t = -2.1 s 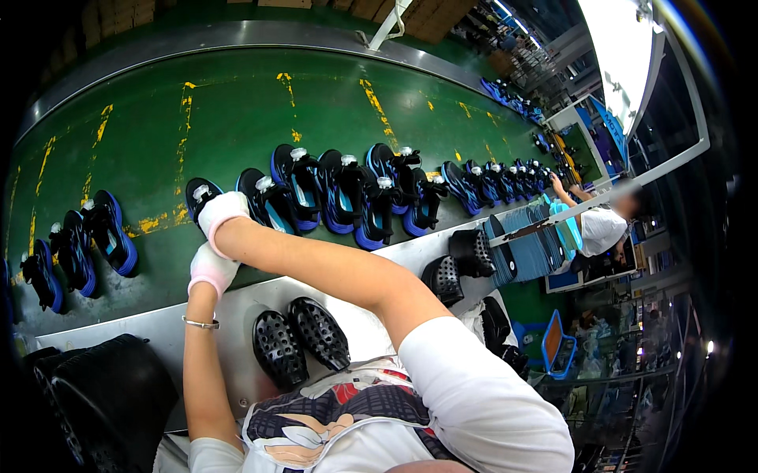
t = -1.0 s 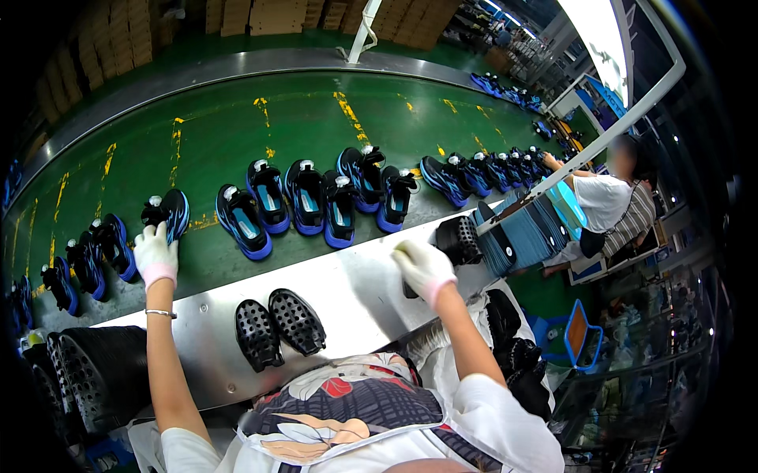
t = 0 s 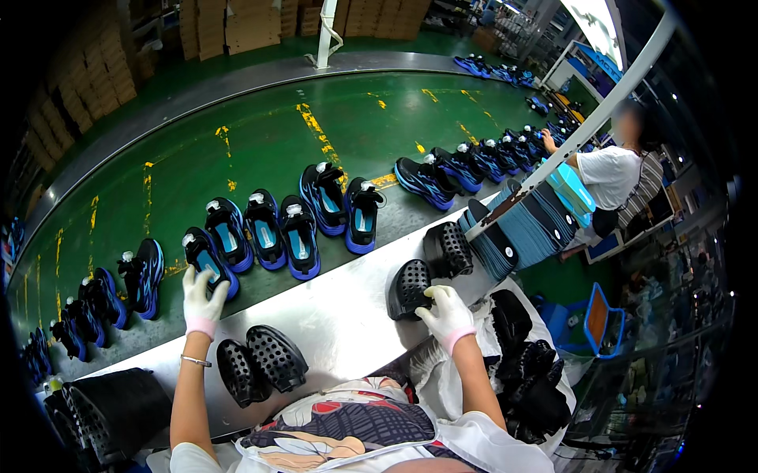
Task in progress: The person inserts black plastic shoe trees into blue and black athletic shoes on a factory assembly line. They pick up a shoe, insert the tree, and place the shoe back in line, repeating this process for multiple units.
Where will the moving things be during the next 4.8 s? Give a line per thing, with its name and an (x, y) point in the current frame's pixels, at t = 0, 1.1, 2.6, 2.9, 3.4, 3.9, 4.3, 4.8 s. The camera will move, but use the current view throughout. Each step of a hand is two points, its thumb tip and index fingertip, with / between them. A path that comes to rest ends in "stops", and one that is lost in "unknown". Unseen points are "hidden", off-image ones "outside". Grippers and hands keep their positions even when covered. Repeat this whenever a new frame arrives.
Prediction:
black and blue athletic shoe: (211, 265) (207, 257) (207, 257) (207, 257) (207, 257) (198, 262) (189, 267) (186, 269)
black perforated plastic shoe tree: (411, 287) (418, 276) (241, 323) (220, 327) (218, 307) (202, 261) hidden hidden
left hand: (223, 286)/(210, 273) (214, 288)/(199, 270) (200, 303)/(222, 273) (183, 307)/(195, 296) (177, 281)/(198, 278) (223, 293)/(214, 284) (222, 296)/(213, 293) (218, 300)/(209, 304)
right hand: (421, 312)/(429, 293) (428, 298)/(444, 278) (273, 322)/(235, 311) (250, 351)/(237, 324) (219, 325)/(241, 309) (201, 268)/(220, 254) (199, 284)/(187, 265) (189, 283)/(188, 277)

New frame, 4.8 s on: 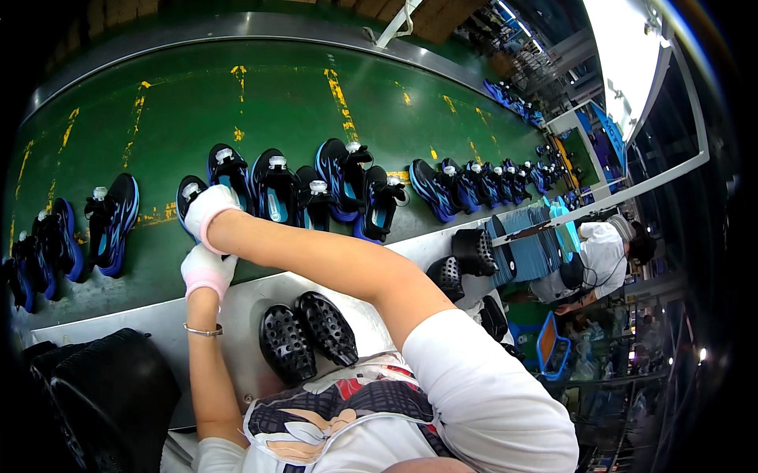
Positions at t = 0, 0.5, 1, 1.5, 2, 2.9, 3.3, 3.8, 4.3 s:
black and blue athletic shoe: (198, 210) (201, 205) (179, 203) (158, 216) stops
black and blue athletic shoe: (230, 175) (230, 175) (230, 175) (218, 178) (290, 199) (304, 212) (310, 212) stops
black perforated plastic shoe tree: (478, 252) (478, 252) (478, 252) (478, 252) (478, 252) (479, 249) (501, 243) (351, 270) (340, 252)
left hand: (234, 254)/(219, 256) (230, 244)/(217, 237) (236, 215)/(223, 186) (229, 203)/(220, 193) (308, 224)/(287, 222) (301, 249)/(299, 231) (310, 249)/(307, 231) (357, 272)/(361, 251) (343, 253)/(338, 238)
right hand: (203, 228)/(200, 220) (221, 229)/(219, 223) (385, 304)/(385, 302) (387, 314)/(388, 314) (384, 314)/(386, 315) (485, 269)/(486, 256) (499, 266)/(503, 254) (384, 314)/(384, 287) (362, 287)/(371, 274)

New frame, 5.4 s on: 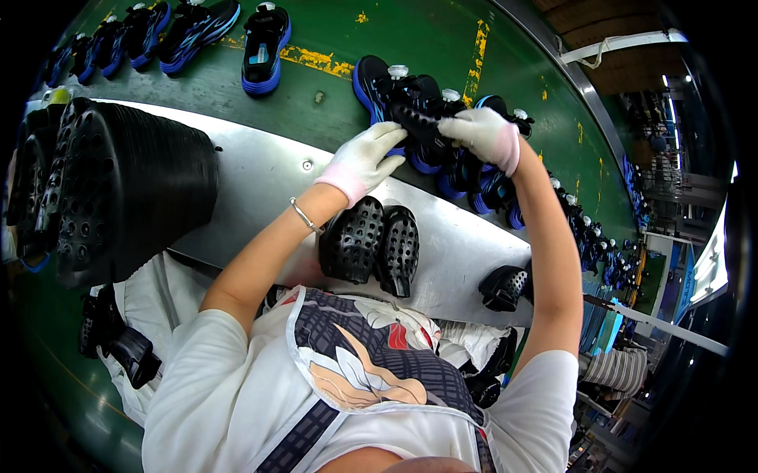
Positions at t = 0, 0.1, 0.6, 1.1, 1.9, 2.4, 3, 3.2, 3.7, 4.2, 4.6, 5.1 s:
black and blue athletic shoe: (379, 97) (378, 96) (363, 87) (352, 91) (309, 62) (298, 58) stops
black and blue athletic shoe: (426, 128) (426, 128) (426, 128) (426, 128) (426, 128) (400, 110) (425, 117) (420, 122) (427, 122) (434, 126) stops
black perforated plastic shoe tree: (423, 119) (411, 105) hidden hidden hidden hidden hidden hidden hidden hidden hidden hidden
left hand: (401, 158)/(403, 136) (400, 154)/(401, 134) (381, 152)/(383, 133) (367, 147)/(365, 136) (311, 94)/(316, 68) (393, 138)/(399, 116) (418, 148)/(420, 131) (404, 151)/(415, 129) (404, 154)/(415, 124) (402, 157)/(407, 127) (388, 160)/(391, 134) (376, 166)/(376, 145)
right hand: (439, 129)/(453, 143) (426, 118)/(443, 128) (364, 111)/(371, 105) (360, 112)/(360, 102) (474, 221)/(475, 209) (450, 283)/(449, 277) (445, 281)/(446, 276) (483, 292)/(490, 282) (495, 296)/(509, 291) stops

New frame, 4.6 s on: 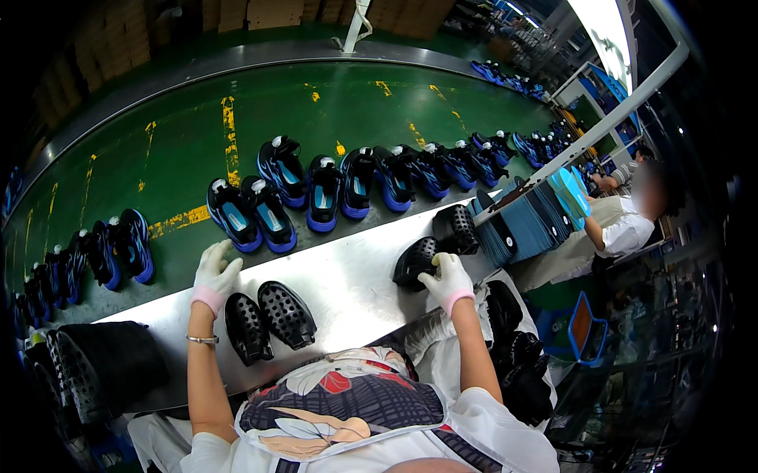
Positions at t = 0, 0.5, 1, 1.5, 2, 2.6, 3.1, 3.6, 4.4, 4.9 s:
black perforated plastic shoe tree: (417, 263) (417, 263) (417, 263) (417, 263) (417, 263) (417, 263) (417, 263) (436, 254) (365, 222) (252, 240)
left hand: (238, 262)/(230, 242) (238, 271)/(231, 256) (221, 265)/(226, 259) (223, 265)/(227, 258) (226, 264)/(228, 257) (229, 263)/(232, 256) (234, 261)/(236, 254) (238, 262)/(239, 255) (226, 220)/(231, 229) (216, 220)/(259, 209)
right hand: (422, 278)/(435, 264) (422, 279)/(436, 263) (419, 281)/(435, 266) (419, 280)/(435, 265) (422, 279)/(437, 264) (425, 277)/(440, 262) (427, 275)/(442, 261) (434, 277)/(449, 262) (372, 259)/(382, 226) (279, 272)/(279, 239)

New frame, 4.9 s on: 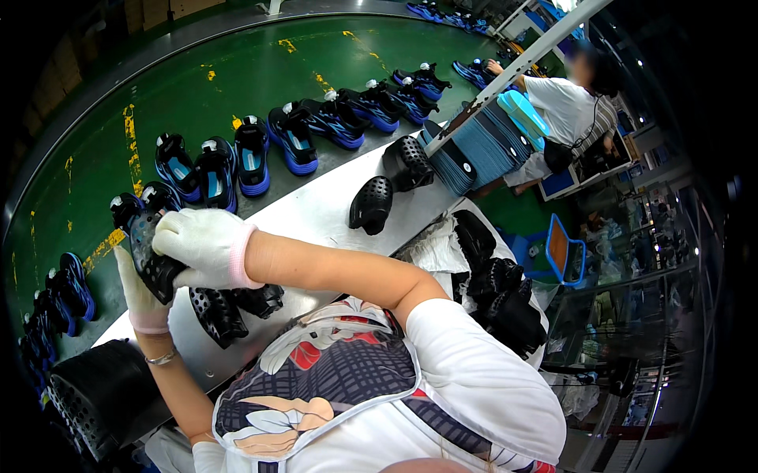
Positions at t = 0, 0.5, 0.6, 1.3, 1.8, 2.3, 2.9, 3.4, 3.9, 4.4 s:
black and blue athletic shoe: (128, 214) (128, 214) (128, 214) (149, 216) (159, 209) (142, 221) (142, 226) (142, 229) (124, 234) (114, 254)
black and blue athletic shoe: (162, 201) (162, 201) (162, 201) (162, 201) (162, 201) (162, 201) (162, 201) (162, 201) (162, 201) (147, 205)
black perforated plastic shoe tree: (154, 254) (181, 237) (178, 235) (191, 215) (170, 194) hidden hidden hidden hidden hidden
left hand: (117, 248)/(154, 218) (150, 243)/(150, 234) (138, 244)/(148, 235) (160, 228)/(143, 224) (153, 227)/(146, 219) (161, 254)/(153, 245) (175, 245)/(171, 242) (170, 244)/(169, 248) (152, 238)/(141, 227) (177, 209)/(171, 177)
right hand: (182, 282)/(170, 248) (167, 285)/(175, 259) (166, 280)/(175, 254) (176, 242)/(191, 218) (152, 216)/(167, 196) (150, 230)/(148, 222) (148, 233)/(143, 229) (144, 230)/(143, 226) (218, 191)/(225, 185) (216, 209)/(220, 194)

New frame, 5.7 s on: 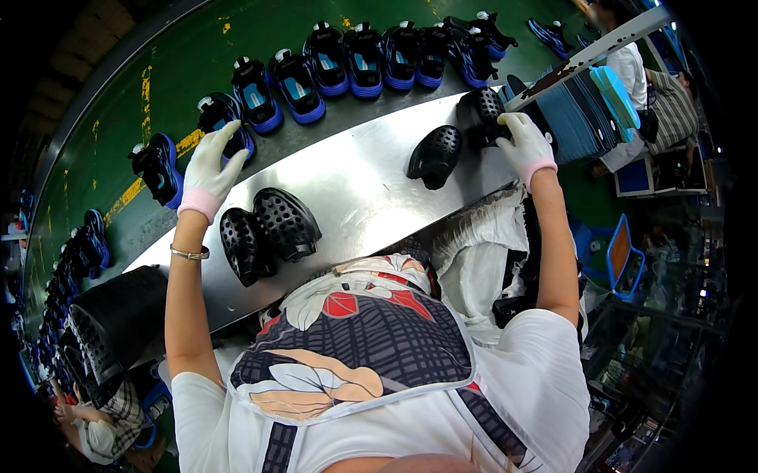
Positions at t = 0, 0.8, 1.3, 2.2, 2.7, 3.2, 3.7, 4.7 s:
black and blue athletic shoe: (226, 128) (213, 127) (213, 127) (206, 133) (215, 133) (216, 135) (213, 137) (215, 144)
black perforated plastic shoe tree: (483, 116) (239, 165) (225, 162) hidden hidden hidden hidden hidden
left hand: (243, 152)/(236, 123) (242, 169)/(256, 143) (208, 162)/(219, 153) (236, 159)/(231, 151) (241, 159)/(237, 158) (241, 160)/(233, 161) (238, 157)/(232, 161) (213, 140)/(194, 126)
right hand: (503, 138)/(503, 120) (274, 211)/(262, 175) (227, 195)/(259, 175) (208, 141)/(225, 127) (216, 143)/(219, 137) (216, 148)/(215, 146) (220, 141)/(218, 135) (399, 194)/(405, 195)

